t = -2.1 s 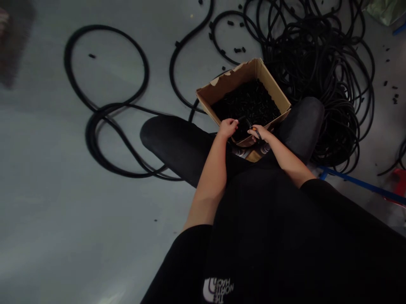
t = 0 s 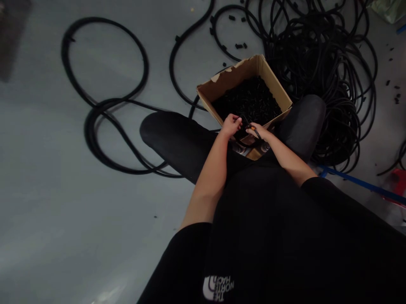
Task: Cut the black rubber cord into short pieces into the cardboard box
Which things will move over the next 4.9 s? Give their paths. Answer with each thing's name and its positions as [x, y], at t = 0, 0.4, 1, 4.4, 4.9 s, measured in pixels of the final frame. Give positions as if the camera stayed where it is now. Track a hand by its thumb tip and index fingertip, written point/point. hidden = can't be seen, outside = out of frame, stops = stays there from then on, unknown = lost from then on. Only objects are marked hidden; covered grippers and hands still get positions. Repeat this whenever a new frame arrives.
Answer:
scissors with black and orange handles: [250, 127] [253, 128] [297, 117] [323, 142] [345, 150]
long black rubber cord: [242, 123] [222, 118] [229, 130] hidden hidden
left hand: [239, 119]/[238, 119] [198, 100]/[201, 104] [184, 95]/[185, 101] unknown
right hand: [245, 131]/[246, 129] [251, 136]/[252, 131] [298, 114]/[300, 115] [326, 136]/[327, 138] [345, 144]/[350, 146]

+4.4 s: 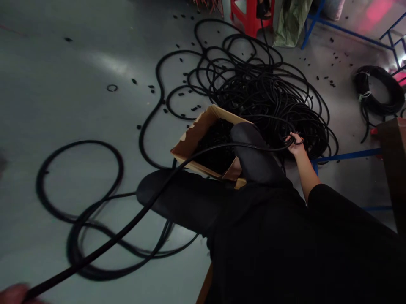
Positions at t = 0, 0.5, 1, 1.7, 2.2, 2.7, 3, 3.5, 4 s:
scissors with black and orange handles: [291, 139] [311, 135] [238, 137] [232, 156] [231, 154] stops
long black rubber cord: hidden hidden [192, 148] [210, 153] [219, 156] [217, 156] [215, 156] [215, 156] [217, 158]
right hand: [290, 133]/[292, 134] [309, 131]/[312, 130] [226, 142]/[231, 136] [230, 164]/[230, 158] [227, 165]/[227, 157] [222, 162]/[226, 156] [225, 159]/[224, 154] [220, 155]/[226, 154] [221, 158]/[228, 156]

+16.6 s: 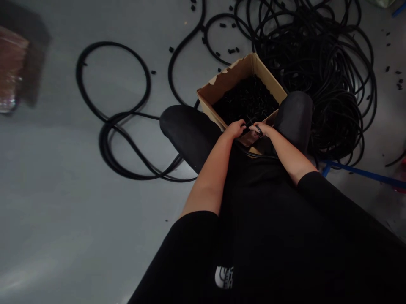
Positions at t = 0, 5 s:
long black rubber cord: [246, 126] [239, 115]
left hand: [244, 128]/[246, 127] [248, 110]/[242, 121]
right hand: [248, 130]/[251, 130] [250, 138]/[253, 136]

